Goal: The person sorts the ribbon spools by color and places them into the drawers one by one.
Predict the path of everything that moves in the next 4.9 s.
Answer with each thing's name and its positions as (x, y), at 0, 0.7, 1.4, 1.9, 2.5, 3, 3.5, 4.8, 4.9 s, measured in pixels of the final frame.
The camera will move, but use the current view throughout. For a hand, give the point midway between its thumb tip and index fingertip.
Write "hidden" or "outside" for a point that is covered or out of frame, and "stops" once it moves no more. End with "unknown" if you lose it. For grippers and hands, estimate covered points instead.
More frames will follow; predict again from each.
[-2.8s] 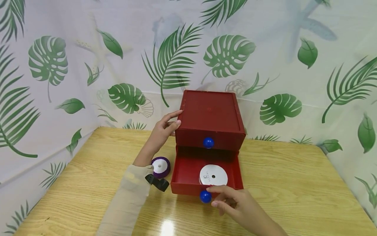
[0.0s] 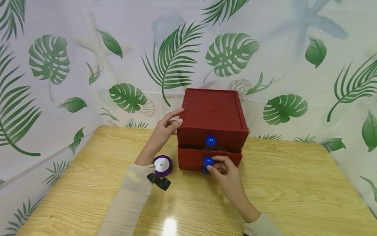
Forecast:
red bottom drawer with blue knob: hidden (207, 169) (207, 169) (207, 169) (207, 169) (207, 169) (207, 170) (206, 197) (206, 197)
right hand: (213, 159) (214, 158) (213, 157) (214, 159) (212, 165) (209, 167) (208, 171) (207, 203) (207, 204)

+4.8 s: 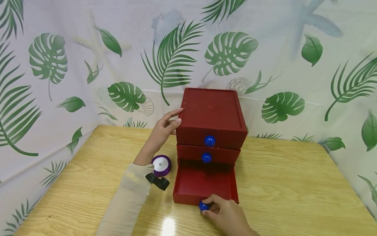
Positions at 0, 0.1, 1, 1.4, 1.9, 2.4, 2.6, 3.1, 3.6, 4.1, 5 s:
left hand: (188, 115) (188, 115) (188, 115) (188, 115) (188, 115) (188, 115) (188, 115) (188, 115) (188, 115) (188, 115) (175, 127)
right hand: (205, 202) (205, 202) (205, 202) (206, 202) (211, 199) (233, 170) (241, 155) (243, 129) (239, 125) stops

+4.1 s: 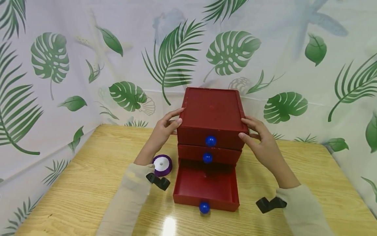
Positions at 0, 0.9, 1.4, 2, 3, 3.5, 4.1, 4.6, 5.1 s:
purple ribbon spool: (162, 165) (162, 165) (162, 165) (162, 165) (161, 160) (165, 163) (183, 174) (192, 179) (191, 185)
left hand: (189, 115) (177, 127) (174, 145) (172, 157) (169, 157) (175, 160) (191, 169) (198, 174) (200, 174)

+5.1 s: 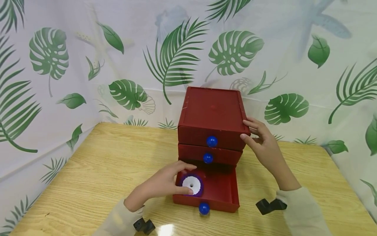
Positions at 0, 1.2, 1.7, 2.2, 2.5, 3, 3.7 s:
red bottom drawer with blue knob: (206, 197) (206, 197) (206, 197) (208, 191) (208, 185) (207, 176) hidden
purple ribbon spool: (191, 186) (191, 186) (191, 186) (193, 180) (194, 173) (194, 163) hidden
left hand: (200, 175) (209, 212) (210, 209) (211, 198) (211, 189) (210, 177) unknown

